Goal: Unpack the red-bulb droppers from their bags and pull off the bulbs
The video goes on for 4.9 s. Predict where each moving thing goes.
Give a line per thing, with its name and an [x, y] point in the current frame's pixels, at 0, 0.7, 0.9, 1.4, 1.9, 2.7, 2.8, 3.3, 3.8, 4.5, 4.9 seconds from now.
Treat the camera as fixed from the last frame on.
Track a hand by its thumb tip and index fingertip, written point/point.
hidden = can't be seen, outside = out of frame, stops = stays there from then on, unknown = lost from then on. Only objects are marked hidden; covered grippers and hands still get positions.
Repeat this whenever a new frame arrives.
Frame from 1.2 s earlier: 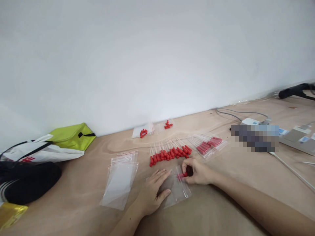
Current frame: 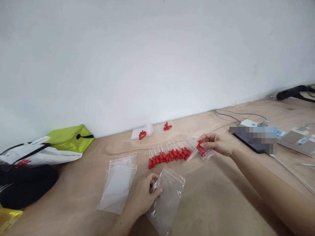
clear zip bag: [166, 199] [122, 185] [115, 185] [118, 187] stops
clear zip bag: [202, 148] [202, 148] [202, 148] [202, 148] [182, 167] [169, 188] [169, 187] [170, 191] [165, 191] [165, 193] [166, 188]
pair of red-bulb droppers: [200, 145] [193, 148] [191, 149] [187, 152] stops
small bunch of red-bulb droppers: [201, 151] [201, 151] [201, 151] [201, 151] [193, 174] [173, 191] [173, 191] [174, 195] [170, 193] [171, 196] [171, 192]
pair of red-bulb droppers: [206, 148] [206, 148] [205, 147] [205, 146] [193, 164] [171, 179] [172, 179] [171, 181] [169, 183] [169, 179] [169, 177]
left hand: [159, 190]/[159, 183] [118, 171]/[112, 164] [137, 168]/[132, 160] [146, 174]/[139, 164] [145, 173]/[143, 163] [168, 185]/[171, 176] [169, 181]/[174, 174] [173, 179]/[177, 180] [166, 176]/[172, 179] [172, 184]/[172, 188] [163, 190]/[165, 174]
right hand: [201, 146]/[199, 144] [168, 158]/[163, 157] [178, 150]/[176, 149] [213, 144]/[211, 144] [190, 153]/[191, 160] [175, 179]/[180, 167] [174, 180]/[181, 168] [173, 185]/[180, 172] [177, 184]/[172, 186] [177, 183]/[181, 187] [182, 185]/[181, 187]

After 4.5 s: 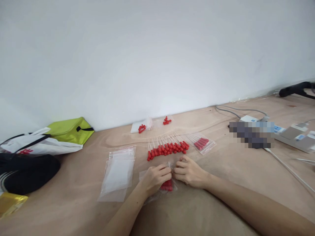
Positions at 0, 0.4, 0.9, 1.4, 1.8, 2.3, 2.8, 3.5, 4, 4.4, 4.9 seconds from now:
clear zip bag: [162, 182] [162, 177] [164, 173] [164, 174] [164, 174] [165, 174] [165, 174] [165, 174] [166, 176] [166, 174] [168, 175]
small bunch of red-bulb droppers: [167, 186] [168, 182] [170, 174] [171, 174] [175, 172] [186, 158] [196, 134] [190, 145] stops
pair of red-bulb droppers: [166, 170] [166, 168] [167, 167] [168, 167] [168, 168] [169, 168] [169, 168] [169, 168] [175, 171] [190, 151] [189, 142]
left hand: [169, 175]/[169, 179] [160, 181]/[162, 165] [165, 178]/[166, 165] [164, 178]/[166, 166] [164, 179]/[166, 167] [163, 179]/[166, 168] [164, 180]/[166, 168] [165, 180]/[166, 167] [167, 185]/[169, 166] [167, 185]/[169, 168] [160, 174]/[163, 169]
right hand: [174, 174]/[178, 178] [179, 176]/[178, 178] [174, 182]/[175, 171] [178, 181]/[175, 171] [178, 180]/[176, 171] [188, 162]/[188, 157] [192, 136]/[195, 135] [180, 165]/[181, 163] [175, 175]/[178, 170] [192, 156]/[191, 152] [188, 145]/[184, 144]

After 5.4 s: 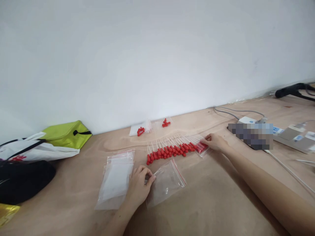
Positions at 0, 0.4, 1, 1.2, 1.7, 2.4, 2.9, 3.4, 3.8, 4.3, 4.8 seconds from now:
clear zip bag: [166, 184] [122, 172] [119, 183] [110, 197] stops
clear zip bag: [202, 146] [202, 146] [179, 159] [173, 192] [174, 193] [169, 182] [166, 190] [166, 190] [165, 201] [166, 205] [171, 181]
small bunch of red-bulb droppers: [201, 148] [200, 148] [185, 167] [181, 199] [181, 198] [174, 185] [172, 190] [173, 190] [175, 194] [172, 191] [166, 182]
pair of red-bulb droppers: hidden [202, 142] [188, 155] [178, 185] [179, 184] [170, 175] [169, 184] [170, 184] [172, 188] [166, 186] [163, 172]
left hand: [153, 175]/[152, 178] [113, 172]/[107, 172] [126, 172]/[117, 167] [148, 183]/[148, 168] [160, 192]/[163, 173] [169, 192]/[167, 172] [174, 177]/[177, 175] [174, 179]/[173, 180] [175, 180]/[172, 182] [164, 175]/[165, 180] [156, 180]/[155, 184]
right hand: [201, 140]/[206, 142] [201, 134]/[204, 137] [190, 148]/[192, 150] [173, 175]/[176, 175] [180, 173]/[187, 175] [177, 174]/[177, 163] unknown

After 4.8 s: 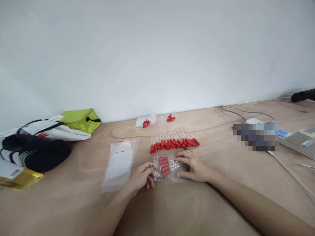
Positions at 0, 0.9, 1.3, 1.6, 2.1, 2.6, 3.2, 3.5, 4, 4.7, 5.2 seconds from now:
small bunch of red-bulb droppers: [166, 170] [165, 170] [161, 168] [155, 167] [150, 169] [136, 176] [145, 150] [147, 150] stops
left hand: [156, 166]/[155, 170] [164, 177]/[165, 170] [158, 172]/[163, 168] [151, 168]/[155, 167] [155, 170]/[155, 168] [139, 181]/[139, 181] [150, 145]/[146, 148] [147, 143]/[147, 148] [154, 166]/[156, 166] [159, 168]/[162, 161] [161, 171]/[160, 165]
right hand: [178, 175]/[174, 161] [177, 169]/[176, 162] [178, 169]/[176, 162] [179, 167]/[177, 160] [180, 167]/[177, 160] [179, 167]/[177, 161] [179, 167]/[177, 161] [179, 167]/[177, 160] [179, 167]/[176, 161] [180, 167]/[176, 167] [180, 169]/[180, 169]

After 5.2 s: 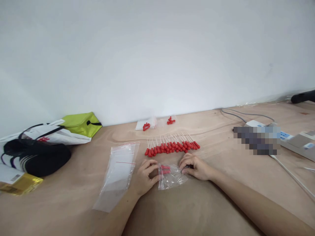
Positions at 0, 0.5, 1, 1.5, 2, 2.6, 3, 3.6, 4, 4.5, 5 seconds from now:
clear zip bag: [172, 176] [172, 177] [171, 176] [172, 170] [172, 170] [173, 170] [172, 170] [172, 170] [170, 174] [159, 174] [120, 176]
pair of red-bulb droppers: [164, 170] [163, 172] [159, 172] [151, 165] [147, 171] [146, 151] [151, 143] [149, 150] stops
left hand: [162, 175]/[161, 168] [160, 177]/[161, 171] [157, 177]/[160, 173] [144, 173]/[151, 165] [148, 172]/[150, 173] [153, 144]/[149, 146] [155, 142]/[155, 145] [154, 147]/[151, 147] [163, 177]/[166, 164] [142, 166]/[140, 153] [126, 169]/[129, 158]
right hand: [181, 173]/[181, 173] [182, 173]/[181, 173] [182, 172]/[185, 173] [187, 167]/[187, 167] [182, 171]/[180, 166] [182, 171]/[180, 166] [182, 170]/[180, 166] [182, 170]/[180, 165] [178, 179]/[174, 167] stops

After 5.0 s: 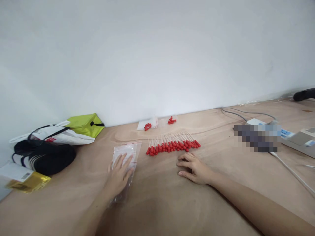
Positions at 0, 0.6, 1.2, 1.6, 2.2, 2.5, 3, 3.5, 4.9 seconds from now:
clear zip bag: [123, 174] [120, 167] stops
clear dropper tube: [150, 143] [150, 143] [150, 143] [150, 143] [144, 137] [163, 151] [174, 161] [170, 162] [174, 156]
red dropper bulb: [148, 151] [148, 151] [148, 151] [148, 151] [143, 148] [152, 157] [164, 161] [164, 163] [142, 155]
left hand: [129, 167]/[132, 157] [138, 168]/[140, 160] [159, 173]/[162, 164] [153, 163]/[152, 164] [144, 149]/[144, 153] [150, 159]/[149, 157] [162, 164]/[162, 165] [165, 165]/[167, 162] [143, 157]/[144, 151]
right hand: [181, 175]/[176, 166] [180, 174]/[176, 166] [181, 171]/[176, 162] [181, 171]/[176, 162] [181, 171]/[176, 162] [182, 167]/[179, 150] [175, 163]/[172, 155] [173, 163]/[171, 162] [180, 159]/[176, 157]

